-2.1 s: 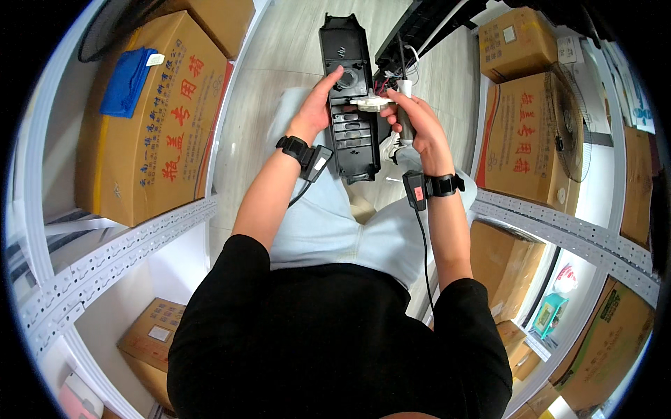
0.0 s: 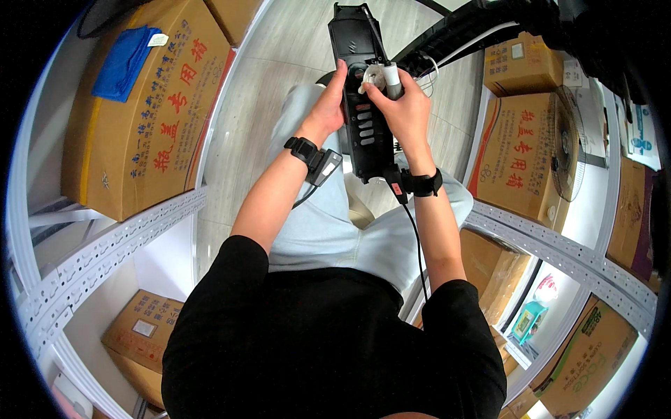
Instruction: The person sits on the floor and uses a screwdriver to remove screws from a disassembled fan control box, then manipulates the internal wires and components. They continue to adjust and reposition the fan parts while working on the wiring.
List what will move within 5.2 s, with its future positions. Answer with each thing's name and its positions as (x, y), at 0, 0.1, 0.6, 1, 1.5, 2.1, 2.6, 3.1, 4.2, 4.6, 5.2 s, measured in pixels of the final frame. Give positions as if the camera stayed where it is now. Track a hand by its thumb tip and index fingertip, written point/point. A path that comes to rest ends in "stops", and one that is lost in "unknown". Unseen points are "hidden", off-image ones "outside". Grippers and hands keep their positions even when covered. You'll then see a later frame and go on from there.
grey and white screwdriver: (391, 71) (385, 70) (377, 72) (386, 78) (376, 77) (412, 88) (411, 98) (396, 85) (389, 68) (408, 104) (409, 107)
round white timer switch with red wires: (374, 78) (370, 75) (366, 76) (369, 77) (363, 77) (359, 76) (354, 73) (359, 76) stops
left hand: (339, 60)/(369, 68) (341, 61)/(369, 69) (342, 61)/(368, 67) (345, 64)/(367, 67) (347, 67)/(361, 68) (358, 74)/(359, 68) (349, 70)/(352, 66) (356, 74)/(357, 69) (357, 76)/(345, 61) (357, 73)/(356, 59) (352, 71)/(358, 72)
right hand: (368, 85)/(388, 72) (364, 84)/(384, 69) (361, 85)/(384, 69) (363, 90)/(389, 74) (359, 90)/(383, 72) (398, 111)/(407, 91) (398, 120)/(409, 98) (397, 112)/(405, 90) (402, 93)/(406, 77) (432, 129)/(432, 112) (432, 132)/(431, 115)

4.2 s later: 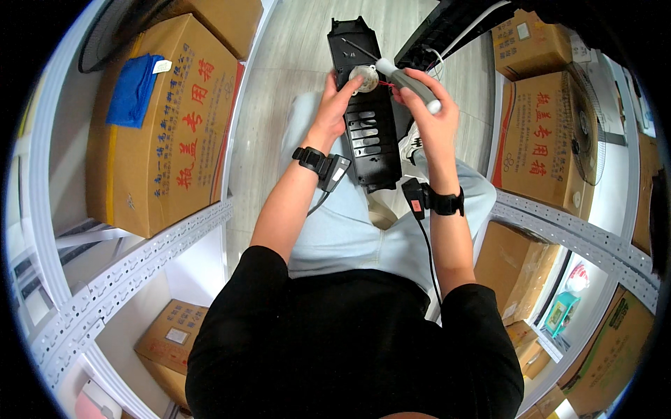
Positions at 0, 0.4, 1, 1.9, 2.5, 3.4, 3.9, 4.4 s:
grey and white screwdriver: (386, 67) (411, 101) (412, 104) (407, 106) (402, 108) (425, 85) (418, 84) (406, 71)
left hand: (359, 78)/(347, 64) (358, 75)/(356, 60) (354, 73)/(360, 73) (348, 72)/(357, 72) (346, 71)/(352, 70) (368, 85)/(355, 62) (369, 85)/(345, 54) (369, 85)/(342, 61)
right hand: (403, 90)/(405, 73) (438, 124)/(436, 106) (438, 127)/(436, 109) (434, 130)/(433, 111) (421, 140)/(423, 120) (445, 104)/(459, 90) (435, 99)/(451, 83) (414, 74)/(437, 55)

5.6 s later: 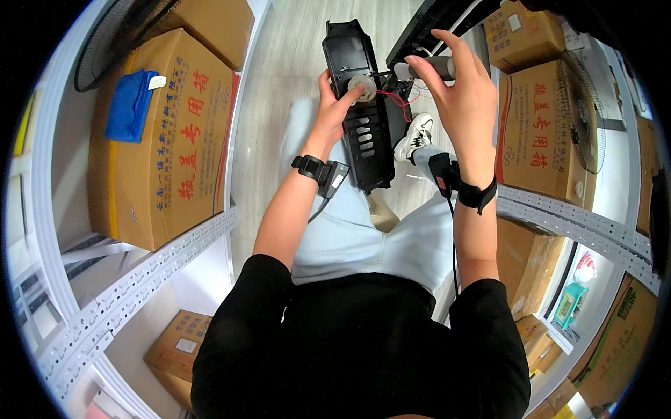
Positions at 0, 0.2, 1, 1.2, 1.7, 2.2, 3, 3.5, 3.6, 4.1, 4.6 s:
grey and white screwdriver: (405, 71) (404, 72) (407, 72) (405, 72) (407, 73) (402, 73) (397, 70) (395, 70) (398, 69) (380, 65) (361, 65)
right hand: (420, 65)/(436, 35) (420, 69)/(435, 40) (419, 61)/(443, 42) (424, 67)/(442, 40) (420, 60)/(439, 36) (413, 68)/(439, 41) (411, 64)/(434, 41) (414, 67)/(428, 43) (419, 66)/(434, 43) (401, 70)/(417, 49) (379, 71)/(395, 50)

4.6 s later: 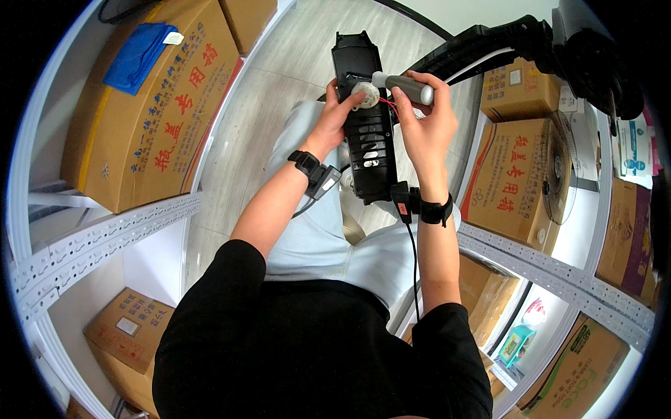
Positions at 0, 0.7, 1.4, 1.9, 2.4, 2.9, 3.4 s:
grey and white screwdriver: (381, 80) (396, 83) (412, 101) (415, 104) (412, 105) (419, 110) (400, 119)
left hand: (363, 93)/(347, 78) (364, 93)/(337, 70) (358, 91)/(363, 88) (356, 89)/(362, 88) (357, 89)/(361, 88) (359, 90)/(367, 84) (360, 91)/(368, 80)
right hand: (395, 89)/(415, 75) (416, 95)/(438, 82) (440, 110)/(458, 101) (442, 115)/(460, 107) (437, 120)/(456, 110) (440, 128)/(460, 115) (421, 129)/(436, 111)

